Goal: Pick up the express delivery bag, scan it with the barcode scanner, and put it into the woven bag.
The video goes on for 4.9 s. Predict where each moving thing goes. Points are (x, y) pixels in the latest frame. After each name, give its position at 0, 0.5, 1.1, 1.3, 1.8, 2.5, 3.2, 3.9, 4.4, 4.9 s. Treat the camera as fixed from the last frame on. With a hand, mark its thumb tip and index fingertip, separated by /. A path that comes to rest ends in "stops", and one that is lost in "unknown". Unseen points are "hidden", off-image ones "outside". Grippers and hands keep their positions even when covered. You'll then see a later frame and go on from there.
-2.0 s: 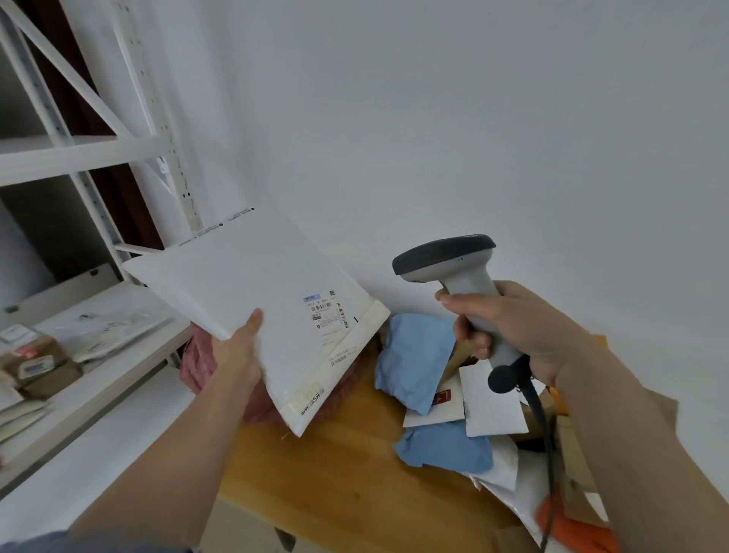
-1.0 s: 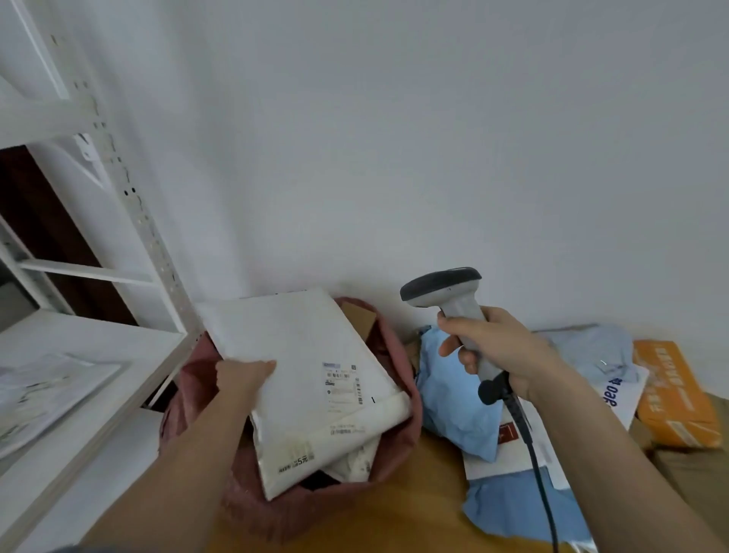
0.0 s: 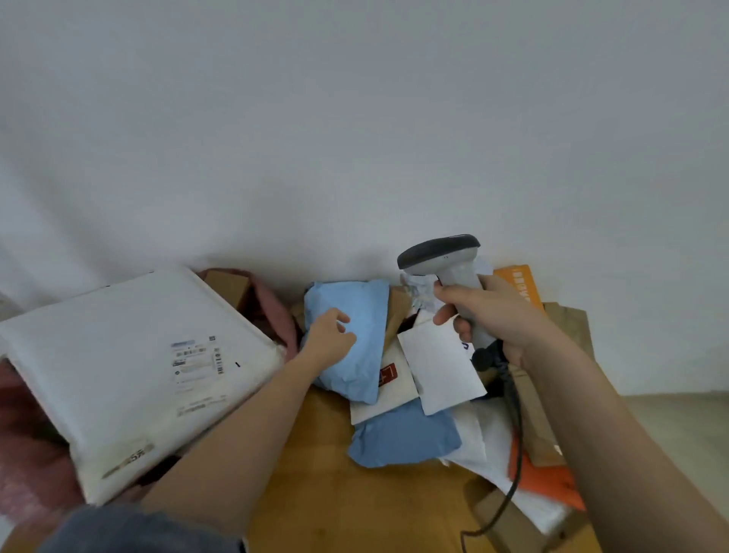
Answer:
gray barcode scanner: (458, 277) (457, 289) (442, 284) (441, 277) (463, 247) (472, 253) (465, 217) (399, 208) (441, 205) (463, 220)
light blue delivery bag: (351, 333) (347, 331) (344, 328) (341, 323) (355, 319) (363, 294) (314, 266) (236, 286) (222, 296) (197, 322)
left hand: (350, 334)/(346, 323) (369, 354)/(331, 332) (377, 354)/(340, 310) (356, 346)/(336, 316) (329, 301)/(341, 300) (283, 248)/(340, 248) (258, 252)/(269, 256) (179, 268)/(180, 277) (161, 282)/(163, 290) (127, 328)/(137, 322)
right hand: (433, 287)/(435, 294) (440, 291)/(440, 298) (422, 281)/(424, 287) (420, 276)/(421, 282) (445, 260)/(446, 256) (439, 269)/(452, 272) (439, 235)/(444, 231) (377, 263)/(387, 270) (424, 269)/(433, 278) (452, 269)/(440, 262)

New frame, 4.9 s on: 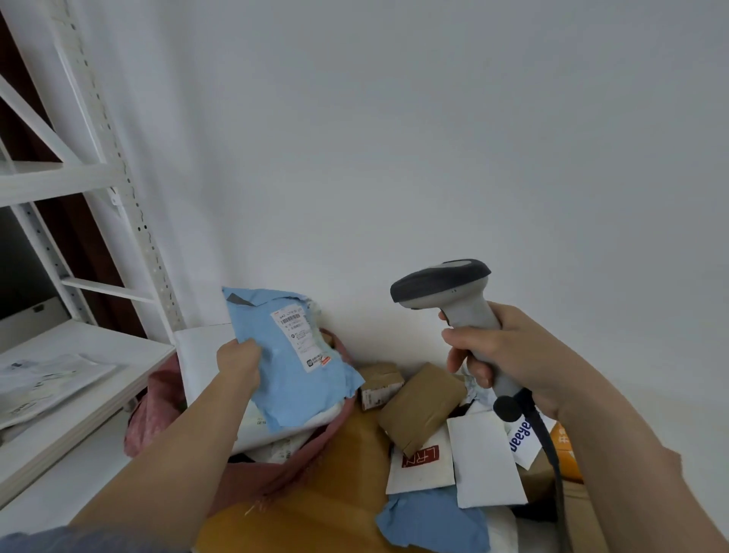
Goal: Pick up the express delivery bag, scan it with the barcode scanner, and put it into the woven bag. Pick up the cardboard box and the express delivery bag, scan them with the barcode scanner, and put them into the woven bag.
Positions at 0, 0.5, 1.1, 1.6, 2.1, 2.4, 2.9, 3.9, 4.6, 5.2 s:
large white padded mailer: (205, 359) (205, 359) (205, 359) (205, 359) (205, 359) (205, 359) (205, 359) (210, 351) (229, 336) (220, 335)
gray barcode scanner: (465, 308) (398, 327) (350, 364) (364, 465) (365, 515) (348, 486) stops
light blue delivery bag: (290, 356) (259, 366) (225, 350) (240, 351) (253, 343) (249, 341) (220, 334) (184, 306) (208, 324) (192, 327)
red woven bag: (251, 462) (251, 462) (251, 462) (251, 462) (251, 462) (251, 462) (230, 461) (212, 416) (236, 412) (200, 380)
left hand: (253, 345)/(258, 343) (227, 361)/(221, 361) (302, 391)/(302, 362) (309, 389)/(304, 361) (309, 368)/(305, 352) (299, 365)/(296, 351) (284, 401)/(292, 366) (191, 356)/(183, 360) (223, 368)/(219, 376) (175, 288)/(175, 301)
right hand: (442, 332)/(440, 329) (393, 345)/(397, 345) (361, 392)/(366, 394) (358, 506)/(391, 478) (361, 537)/(384, 519) (377, 449)/(377, 450) (345, 389)/(349, 396) (199, 386)/(229, 350) (245, 380)/(252, 352) (217, 403)/(219, 376)

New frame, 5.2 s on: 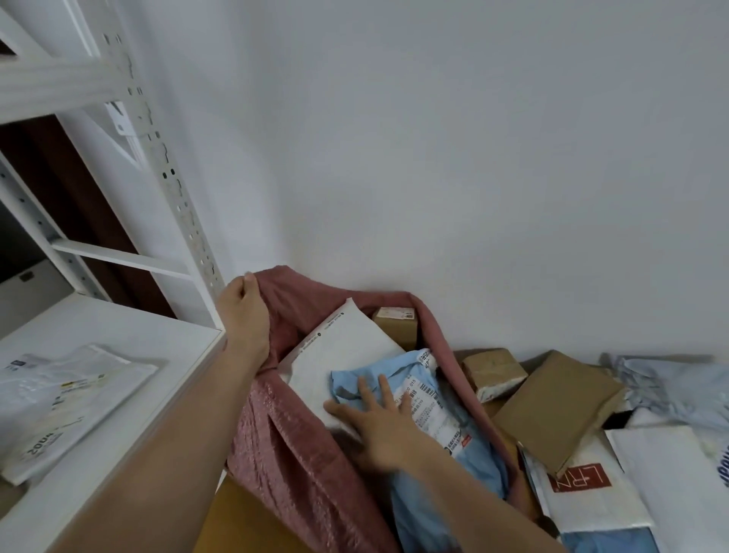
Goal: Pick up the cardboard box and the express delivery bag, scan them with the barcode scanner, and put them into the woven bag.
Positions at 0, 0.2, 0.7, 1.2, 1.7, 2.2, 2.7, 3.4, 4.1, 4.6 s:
large white padded mailer: (336, 353) (403, 453) stops
light blue delivery bag: (427, 439) (365, 376) stops
red woven bag: (353, 456) (341, 459) (336, 409) (336, 383) (351, 393) (375, 378) (360, 391) (350, 422) (349, 438) (327, 417)
left hand: (245, 274)/(251, 297) (290, 289)/(268, 310) (204, 234)/(225, 261) (154, 195)/(172, 227) (241, 226)/(237, 239) (246, 267)/(264, 261) (194, 261)/(212, 244) (348, 409)/(351, 397) (339, 333)/(332, 284) (417, 424)/(406, 371)
right hand: (337, 446)/(326, 401) (384, 363)/(395, 335) (479, 251)/(465, 271) (513, 200)/(492, 183) (470, 244)/(468, 254) (471, 262)/(462, 271) (502, 232)/(487, 244) (433, 426)/(430, 412) (384, 454)/(378, 444) outside/(513, 535)

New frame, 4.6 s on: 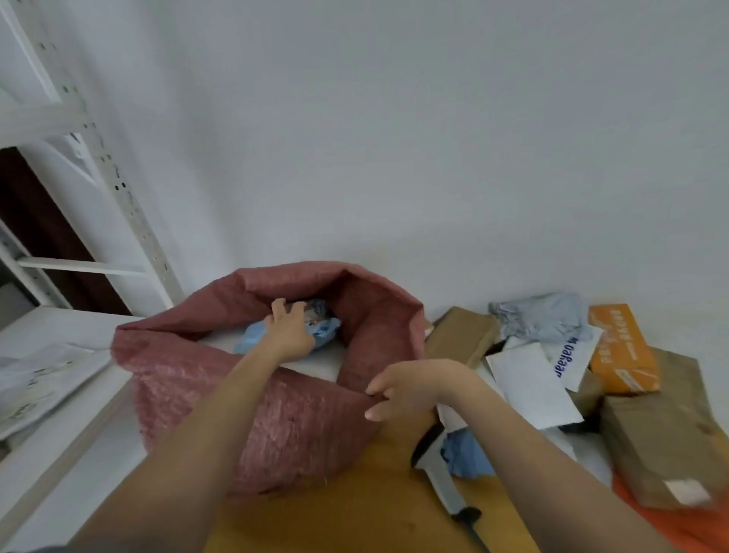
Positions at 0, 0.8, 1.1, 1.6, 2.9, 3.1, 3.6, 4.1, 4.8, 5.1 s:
gray barcode scanner: (439, 473) (439, 473) (441, 488) (430, 484) (644, 373) (648, 397) (615, 380) (556, 326) (562, 266) (553, 259)
red woven bag: (273, 382) (250, 382) stops
brown cardboard box with white labels: (663, 450) (663, 450) (663, 450) (663, 450) (663, 450) (661, 446) (640, 429) (588, 388) (536, 295) (548, 304)
left hand: (307, 336)/(302, 306) (421, 390)/(428, 359) (440, 449)/(446, 425) (426, 489)/(437, 486) (634, 421)/(627, 426) (646, 420)/(631, 426) (660, 399)/(575, 406) (600, 363)/(529, 367) (496, 315)/(510, 304) (502, 324)/(530, 328)
right hand: (360, 411)/(361, 387) (495, 454)/(488, 420) (514, 476)/(509, 462) (448, 494)/(446, 474) (685, 387)/(688, 386) (693, 409)/(700, 410) (671, 401)/(673, 396) (617, 358)/(605, 351) (598, 294)/(593, 285) (596, 302)/(596, 284)

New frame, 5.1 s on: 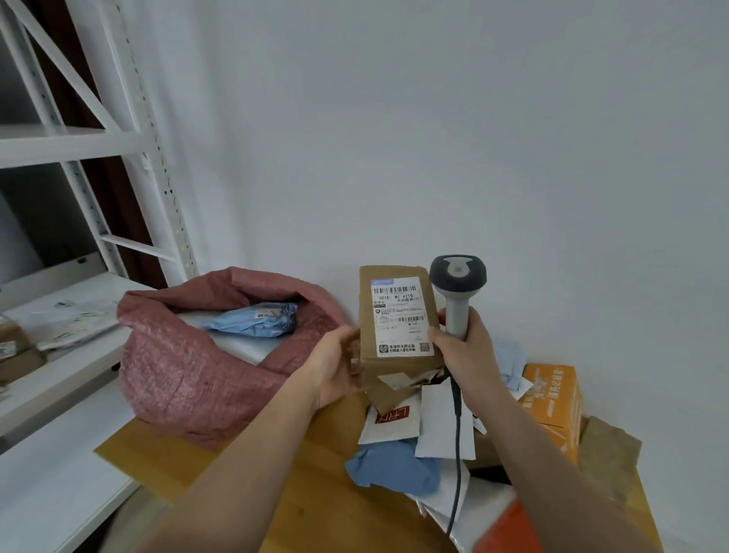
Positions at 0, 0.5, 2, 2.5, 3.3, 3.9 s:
gray barcode scanner: (457, 299) (453, 302) (467, 293) (428, 301) (393, 303) (445, 314)
brown cardboard box with white labels: (398, 323) (356, 311) (298, 315) (253, 329) (254, 313) (247, 306)
left hand: (365, 333)/(381, 339) (362, 335)/(347, 324) (317, 323)/(302, 323) (252, 303)/(247, 318) (235, 280)/(242, 295) (274, 297)/(248, 299)
right hand: (431, 327)/(439, 314) (435, 325)/(441, 313) (440, 302)/(451, 322) (409, 313)/(417, 317) (377, 307)/(383, 310) (426, 320)/(432, 327)

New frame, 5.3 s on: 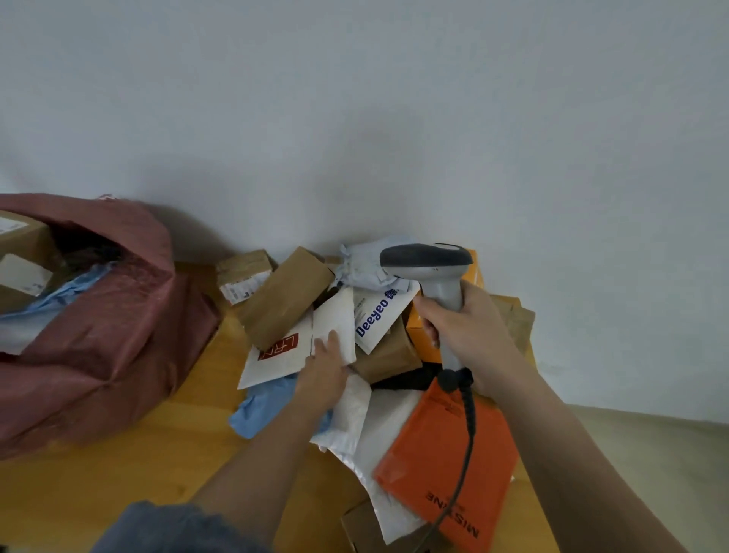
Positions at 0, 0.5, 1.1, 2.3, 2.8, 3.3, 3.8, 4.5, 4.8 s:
gray barcode scanner: (441, 287) (353, 251) (268, 216) (260, 190) (209, 202) (190, 224) (183, 213) (149, 221) (167, 216)
small white delivery envelope: (335, 326) (264, 305) (180, 322) (134, 210) (60, 232) (39, 244) outside (114, 284) (64, 281)
left hand: (342, 364)/(330, 328) (226, 328)/(244, 306) (78, 296)/(99, 291) (124, 266)/(117, 246) (66, 288)/(54, 263) (48, 298)/(35, 276) outside (47, 305)/(51, 299) outside
right hand: (417, 298)/(428, 312) (325, 273)/(337, 282) (228, 251)/(250, 248) (232, 216)/(245, 224) (161, 236)/(191, 253) (138, 263)/(182, 291) (126, 241)/(157, 259) (114, 243)/(130, 250) (137, 236)/(147, 244)

